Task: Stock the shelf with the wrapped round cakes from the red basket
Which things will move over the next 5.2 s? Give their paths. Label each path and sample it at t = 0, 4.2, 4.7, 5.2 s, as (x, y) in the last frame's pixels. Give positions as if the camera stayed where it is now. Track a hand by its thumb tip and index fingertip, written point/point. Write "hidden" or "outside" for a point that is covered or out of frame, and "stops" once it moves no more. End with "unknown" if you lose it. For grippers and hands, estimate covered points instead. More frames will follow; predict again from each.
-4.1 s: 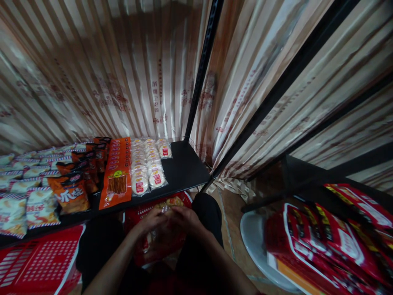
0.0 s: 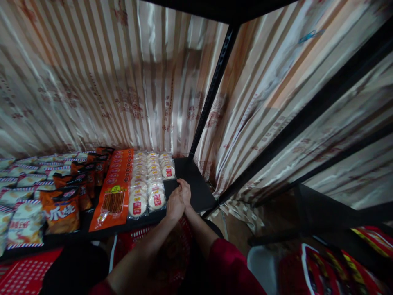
wrapped round white cake with red label: hidden (151, 258) (156, 257) (163, 245)
left hand: (179, 197)/(181, 189) (146, 248)/(147, 260) (156, 254)/(150, 255) (157, 247)/(155, 246)
right hand: (181, 188)/(177, 181) (156, 250)/(152, 247) (166, 256)/(162, 244) (173, 245)/(171, 241)

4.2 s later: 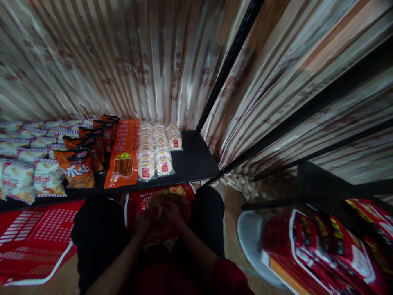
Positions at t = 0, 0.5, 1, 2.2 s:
wrapped round white cake with red label: (159, 212) (164, 212) (170, 203) (187, 174)
left hand: (155, 204)/(156, 214) (164, 209)/(159, 210) (166, 204)/(163, 203) (178, 180)/(181, 174)
right hand: (164, 207)/(160, 205) (172, 211)/(168, 203) (179, 203)/(177, 201) (196, 178)/(193, 172)

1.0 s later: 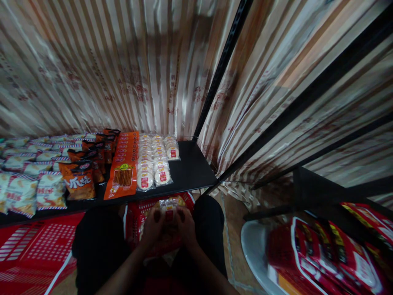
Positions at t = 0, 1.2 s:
wrapped round white cake with red label: (169, 213) (184, 183)
left hand: (164, 213)/(162, 213) (175, 189)/(178, 183)
right hand: (178, 213)/(175, 210) (193, 186)/(190, 181)

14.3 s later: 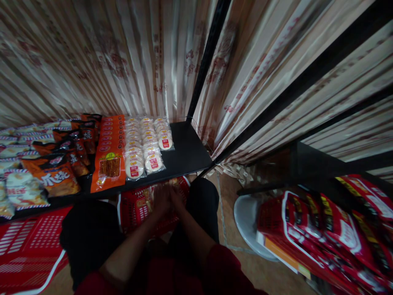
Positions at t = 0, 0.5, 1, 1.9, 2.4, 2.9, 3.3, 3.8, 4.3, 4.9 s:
wrapped round white cake with red label: hidden (171, 189) (172, 192) (170, 196) (167, 196) (164, 196) (166, 196) (171, 193) (175, 189) (177, 172)
left hand: (170, 197)/(171, 187) (170, 206)/(172, 193) (166, 201)/(164, 193) (162, 197)/(166, 195) (159, 192)/(163, 195) (161, 189)/(166, 193) (165, 190)/(170, 190) (166, 186)/(170, 186) (166, 182)/(168, 184) (168, 178)/(170, 171)

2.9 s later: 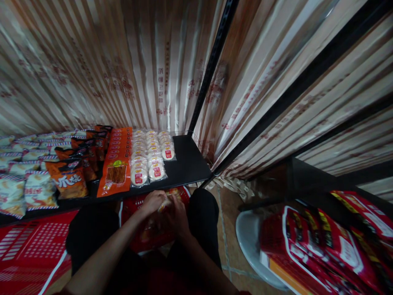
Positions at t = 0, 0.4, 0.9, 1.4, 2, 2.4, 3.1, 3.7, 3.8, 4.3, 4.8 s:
wrapped round white cake with red label: (165, 204) (167, 204) (172, 201) (176, 197) (178, 180) (178, 170) (173, 160) (171, 158) stops
left hand: (163, 197)/(167, 201) (166, 198)/(171, 198) (168, 194)/(172, 194) (168, 189)/(170, 192) (170, 186)/(172, 180) (172, 181)/(176, 172) (176, 176)/(174, 165) (176, 174)/(174, 163) (175, 174)/(174, 163) (175, 175)/(173, 164) (177, 176)/(178, 166)
right hand: (168, 213)/(171, 195) (170, 212)/(171, 197) (175, 207)/(173, 204) (179, 199)/(178, 197) (183, 183)/(184, 180) (183, 173)/(183, 170) (179, 163)/(178, 159) (177, 160)/(176, 158) (177, 160)/(176, 158) (176, 162)/(176, 157) (179, 164)/(180, 158)

